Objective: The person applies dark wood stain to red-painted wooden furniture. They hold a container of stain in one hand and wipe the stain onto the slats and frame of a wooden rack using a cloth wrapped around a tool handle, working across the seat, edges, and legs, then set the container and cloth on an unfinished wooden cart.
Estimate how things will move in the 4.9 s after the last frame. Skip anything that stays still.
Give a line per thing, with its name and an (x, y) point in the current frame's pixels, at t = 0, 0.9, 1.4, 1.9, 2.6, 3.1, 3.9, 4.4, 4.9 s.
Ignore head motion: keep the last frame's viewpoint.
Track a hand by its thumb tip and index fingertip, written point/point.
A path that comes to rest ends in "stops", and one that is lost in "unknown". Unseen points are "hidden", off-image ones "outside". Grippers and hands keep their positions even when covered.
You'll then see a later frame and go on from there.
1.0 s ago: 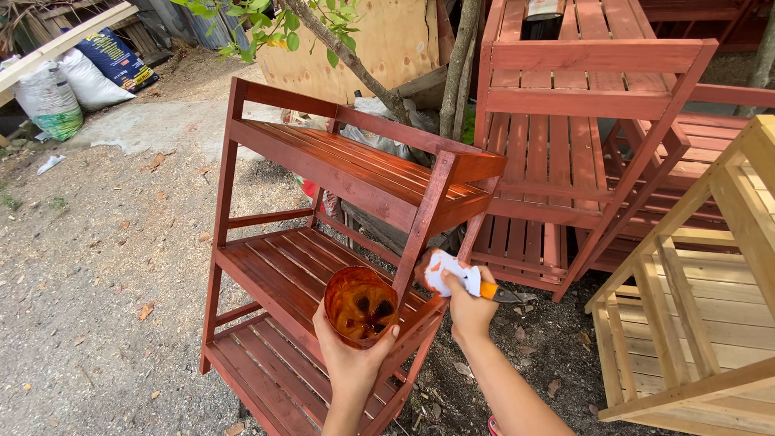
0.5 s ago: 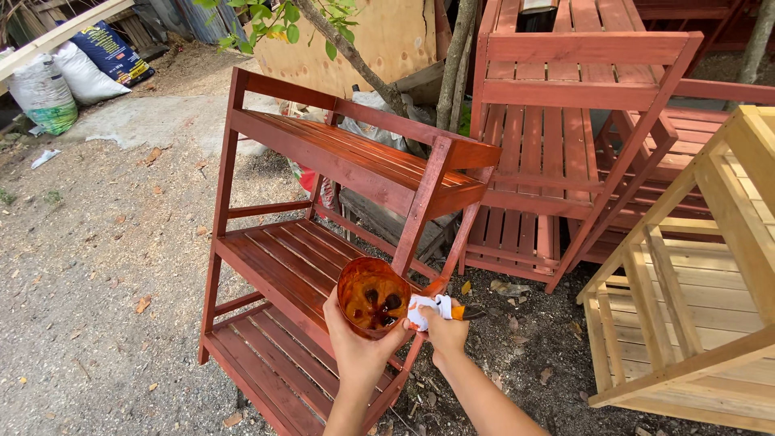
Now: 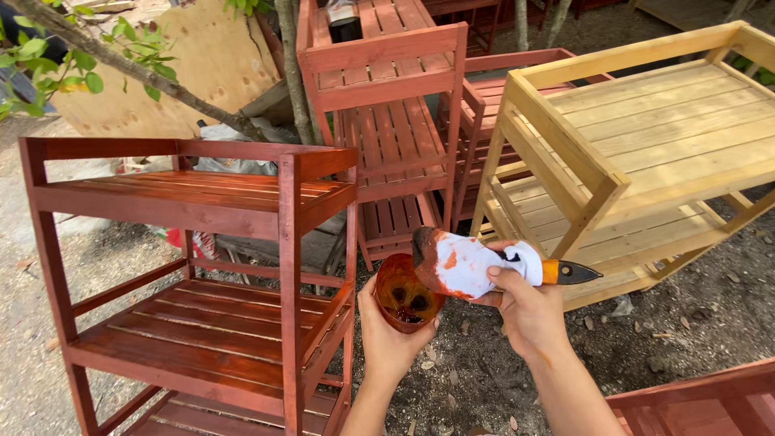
orange-brown plastic stain cup: (407, 294) outside (734, 391) (662, 215) (635, 99) (601, 123) (594, 128) (590, 130) (595, 123)
brush wrapped in stained white cloth: (482, 266) outside outside (709, 225) (685, 97) (656, 120) (628, 154) (626, 152) (633, 140)
left hand: (436, 320)/(382, 273) outside outside/(688, 347) (694, 250)/(642, 191) (653, 124)/(617, 86) (613, 147)/(586, 110) (604, 150)/(577, 115) (601, 150)/(574, 116) (609, 148)/(575, 104)
right hand: (494, 270)/(495, 247) outside outside outside/(752, 250) (738, 126)/(713, 119) (705, 135)/(686, 136) (664, 165)/(651, 162) (656, 156)/(643, 148) (663, 135)/(652, 129)

